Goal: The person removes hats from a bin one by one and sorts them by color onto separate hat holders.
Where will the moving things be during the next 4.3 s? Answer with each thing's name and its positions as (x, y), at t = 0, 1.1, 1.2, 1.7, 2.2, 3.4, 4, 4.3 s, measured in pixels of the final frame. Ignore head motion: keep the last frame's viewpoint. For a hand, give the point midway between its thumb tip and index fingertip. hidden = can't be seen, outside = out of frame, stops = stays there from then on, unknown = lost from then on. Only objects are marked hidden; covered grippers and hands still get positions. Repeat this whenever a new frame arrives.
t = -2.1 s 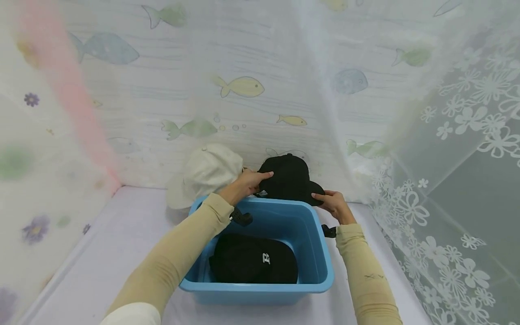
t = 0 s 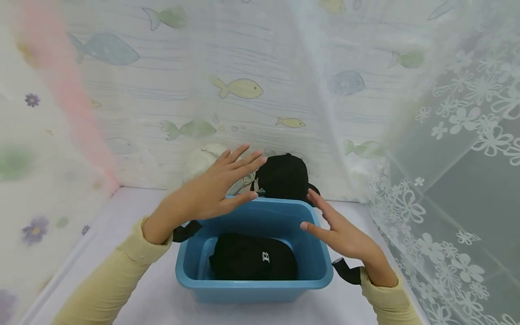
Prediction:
black baseball cap with white logo: (253, 259) (253, 259) (253, 259) (252, 268) (253, 266) (250, 256) (254, 248) (258, 245)
left hand: (258, 177) (204, 232) (204, 232) unknown
right hand: (303, 205) (227, 243) (222, 243) (216, 268) (223, 266) (246, 251) (256, 236) (263, 227)

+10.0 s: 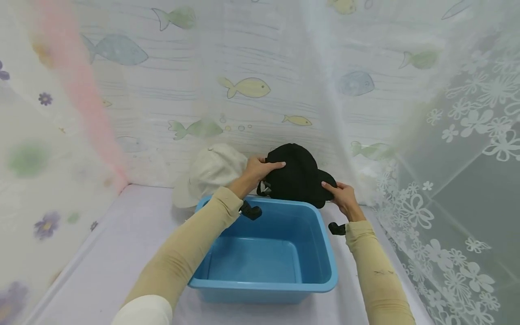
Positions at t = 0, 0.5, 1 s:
right hand: (323, 183) (320, 194) (318, 197)

